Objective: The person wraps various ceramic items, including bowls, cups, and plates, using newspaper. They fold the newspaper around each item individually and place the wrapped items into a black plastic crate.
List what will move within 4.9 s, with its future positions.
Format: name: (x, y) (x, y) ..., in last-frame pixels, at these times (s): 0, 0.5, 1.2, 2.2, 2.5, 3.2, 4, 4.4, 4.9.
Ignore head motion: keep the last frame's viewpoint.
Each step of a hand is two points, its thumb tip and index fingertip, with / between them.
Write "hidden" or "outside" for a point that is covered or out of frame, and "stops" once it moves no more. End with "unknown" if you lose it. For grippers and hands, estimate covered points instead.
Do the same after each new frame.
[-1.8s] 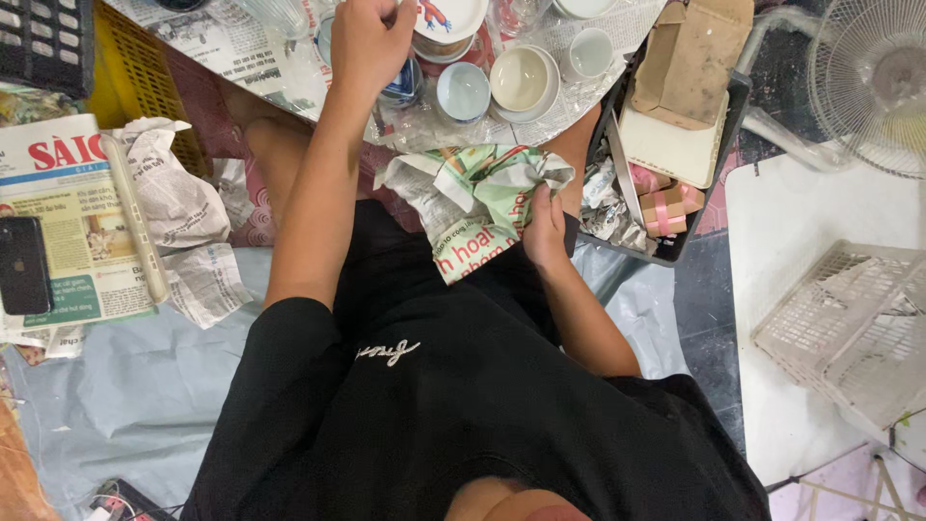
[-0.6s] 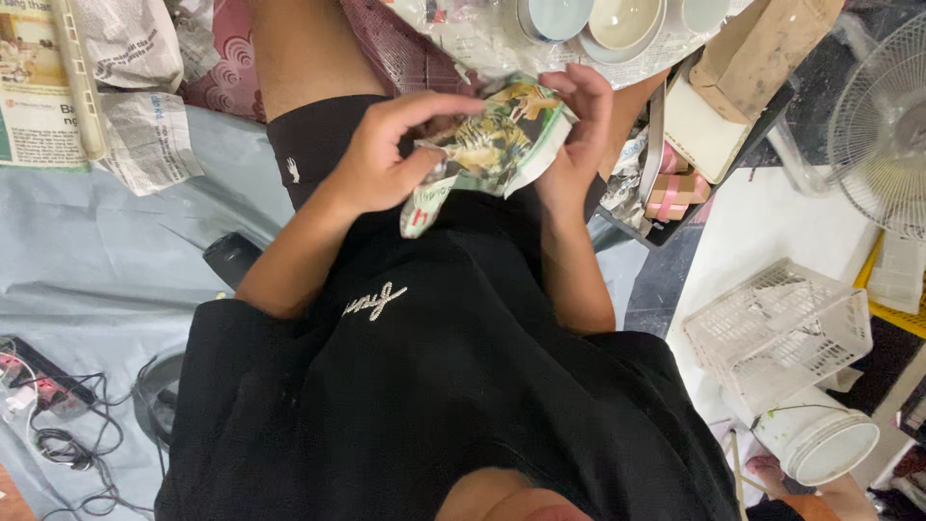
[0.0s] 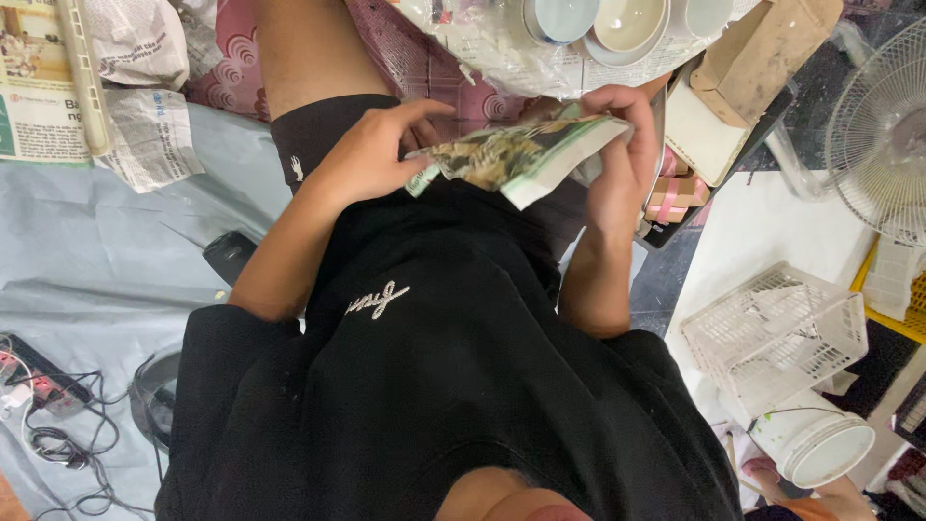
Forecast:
green colour-printed newspaper sheet: (518, 153) (513, 133) (444, 71) (438, 144) (456, 107) (464, 156) (472, 192) (452, 174) (481, 115)
left hand: (431, 163)/(453, 107) (462, 136)/(452, 131) (417, 97)/(420, 66) (420, 145)/(437, 111) (405, 96)/(410, 70) (348, 97)/(385, 114) (459, 161)/(461, 140) (444, 140)/(421, 115) (444, 110)/(433, 96)
right hand: (600, 126)/(593, 100) (580, 115)/(595, 63) (563, 108)/(606, 70) (497, 113)/(515, 71) (562, 80)/(561, 63) (590, 113)/(570, 119) (500, 179)/(509, 128) (529, 135)/(538, 120) (494, 153)/(554, 69)

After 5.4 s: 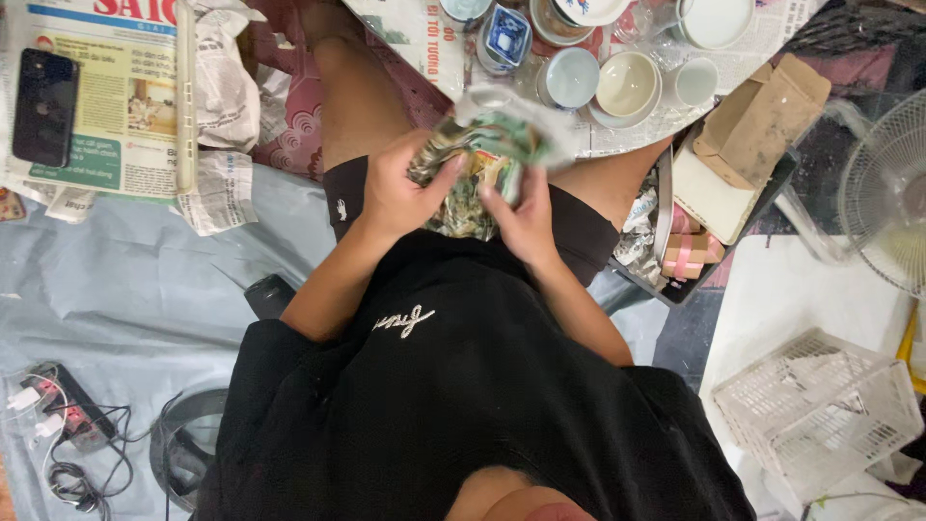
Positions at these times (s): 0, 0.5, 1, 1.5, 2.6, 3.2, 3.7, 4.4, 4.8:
green colour-printed newspaper sheet: (485, 162) (480, 168) (482, 197) (480, 190) (483, 196) (473, 207) (480, 201) (474, 170) (448, 159)
left hand: (458, 159)/(452, 147) (452, 176)/(451, 166) (411, 174)/(438, 183) (419, 187)/(437, 173) (435, 180)/(449, 189) (462, 195)/(465, 180) (453, 187)/(467, 183) (451, 166)/(459, 146) (418, 169)/(419, 144)
right hand: (485, 191)/(510, 143) (523, 158)/(512, 144) (528, 174)/(518, 174) (511, 174)/(540, 145) (514, 193)/(507, 190) (490, 200)/(510, 151) (497, 198)/(496, 172) (485, 184)/(483, 148) (461, 160)/(453, 133)

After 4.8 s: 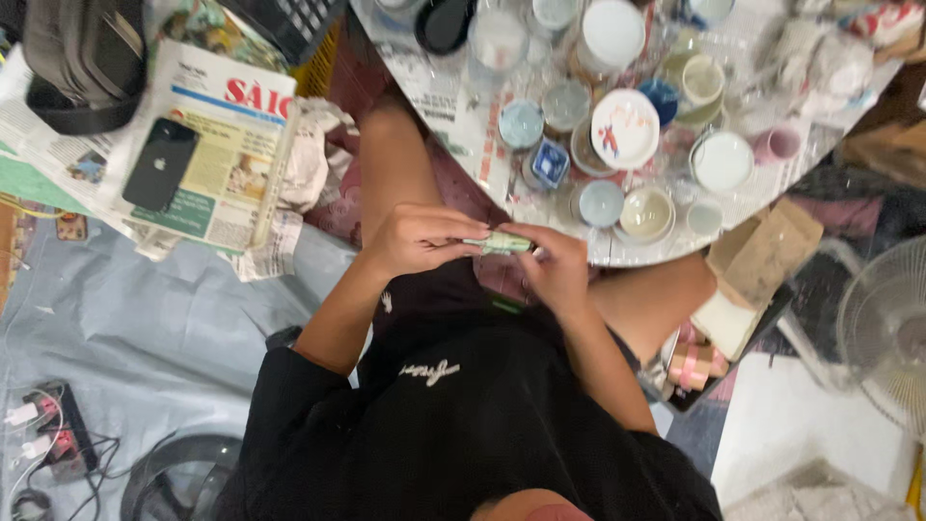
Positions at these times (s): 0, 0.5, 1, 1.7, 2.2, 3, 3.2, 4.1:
newspaper piece with blue lettering: (828, 69) (828, 69) (828, 69) (828, 69) (820, 92) (811, 173) (632, 226) (503, 307)
right hand: (508, 243)/(506, 221) (457, 232)/(460, 188) (478, 239)/(481, 202) (838, 180)/(867, 165) (809, 111)/(882, 94) (781, 195)/(851, 166) (642, 263)/(653, 233) (541, 309)/(548, 305)

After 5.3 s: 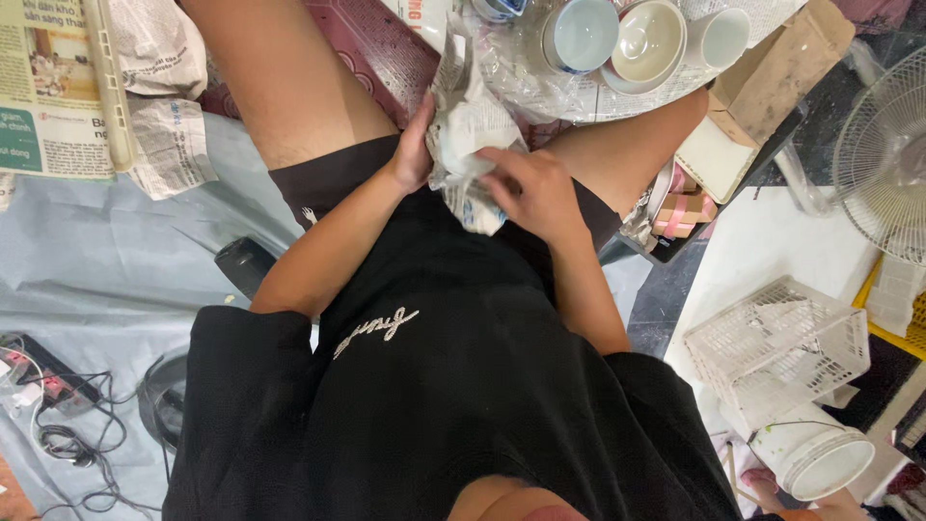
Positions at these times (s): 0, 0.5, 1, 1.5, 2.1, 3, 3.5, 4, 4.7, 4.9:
newspaper piece with blue lettering: (469, 133) (453, 121) (474, 156) (474, 160) (491, 162) (496, 165) (492, 169) (489, 172) (482, 185) (483, 194)
small plain white plate: (477, 142) (505, 150) outside outside outside hidden hidden hidden hidden hidden
left hand: (424, 93)/(470, 88) (439, 109)/(468, 97) (455, 124)/(469, 106) (457, 123)/(473, 109) (474, 141)/(469, 112) (451, 121)/(455, 103) (409, 142)/(438, 151) (393, 141)/(442, 147) (463, 144)/(470, 121) (482, 171)/(487, 127)
right hand: (487, 186)/(483, 164) (534, 163)/(545, 152) outside outside (505, 209)/(560, 87) (558, 141)/(561, 118) (578, 156)/(553, 141) (540, 160)/(555, 128) (548, 148)/(549, 133) (546, 140)/(554, 122)

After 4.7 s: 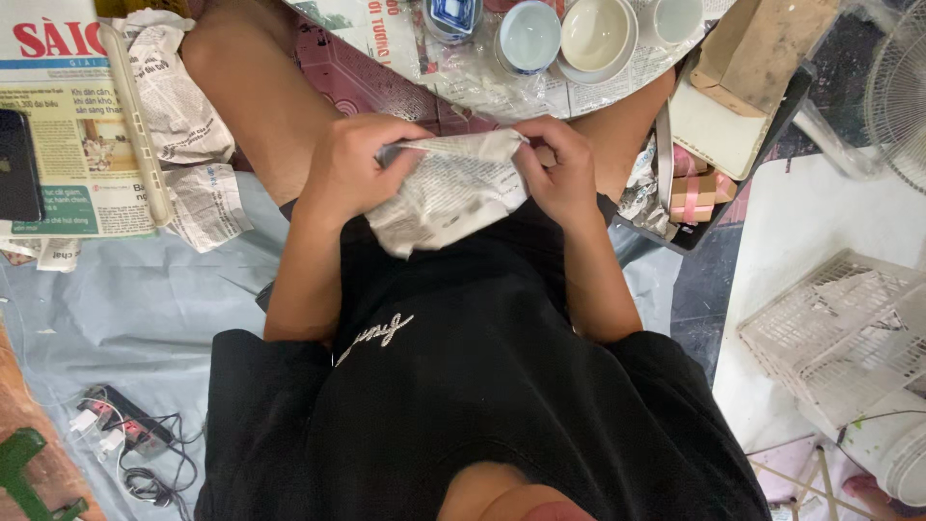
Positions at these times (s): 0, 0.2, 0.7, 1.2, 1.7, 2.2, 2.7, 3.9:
newspaper piece with blue lettering: (449, 188) (449, 196) (480, 157) (470, 173) (473, 178) (465, 182) stops
left hand: (428, 153)/(430, 132) (448, 176)/(449, 135) (448, 148)/(450, 124) (428, 155)/(441, 137) (407, 165)/(431, 174) (446, 172)/(444, 161) (453, 174)/(448, 156) (439, 167)/(444, 146)
right hand: (515, 147)/(513, 132) (510, 139)/(512, 121) (484, 170)/(539, 100) (519, 143)/(517, 129) (529, 165)/(516, 152) (497, 174)/(504, 151) (498, 159)/(501, 126) (486, 164)/(500, 129)

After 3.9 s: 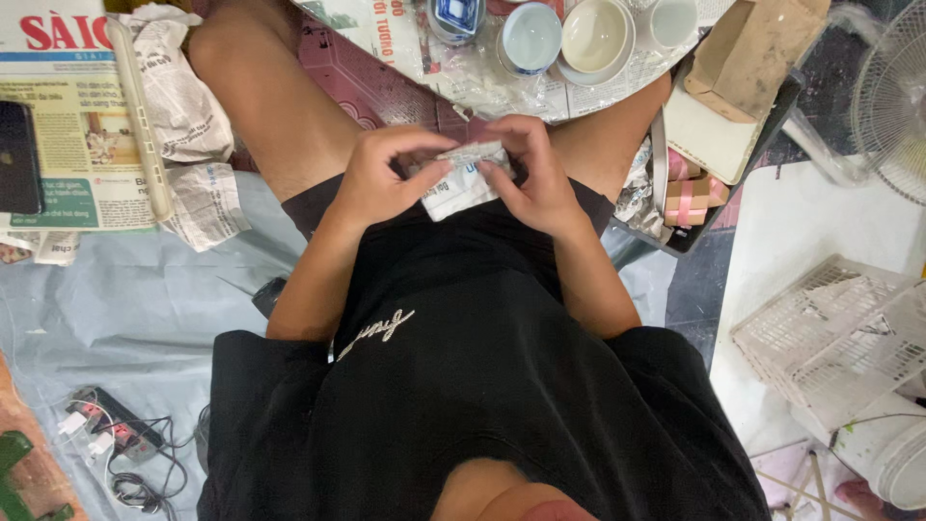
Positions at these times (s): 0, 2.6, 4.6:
left hand: (441, 168)/(446, 147) outside (575, 141)/(594, 128)
right hand: (486, 166)/(500, 131) (404, 137)/(380, 92) outside

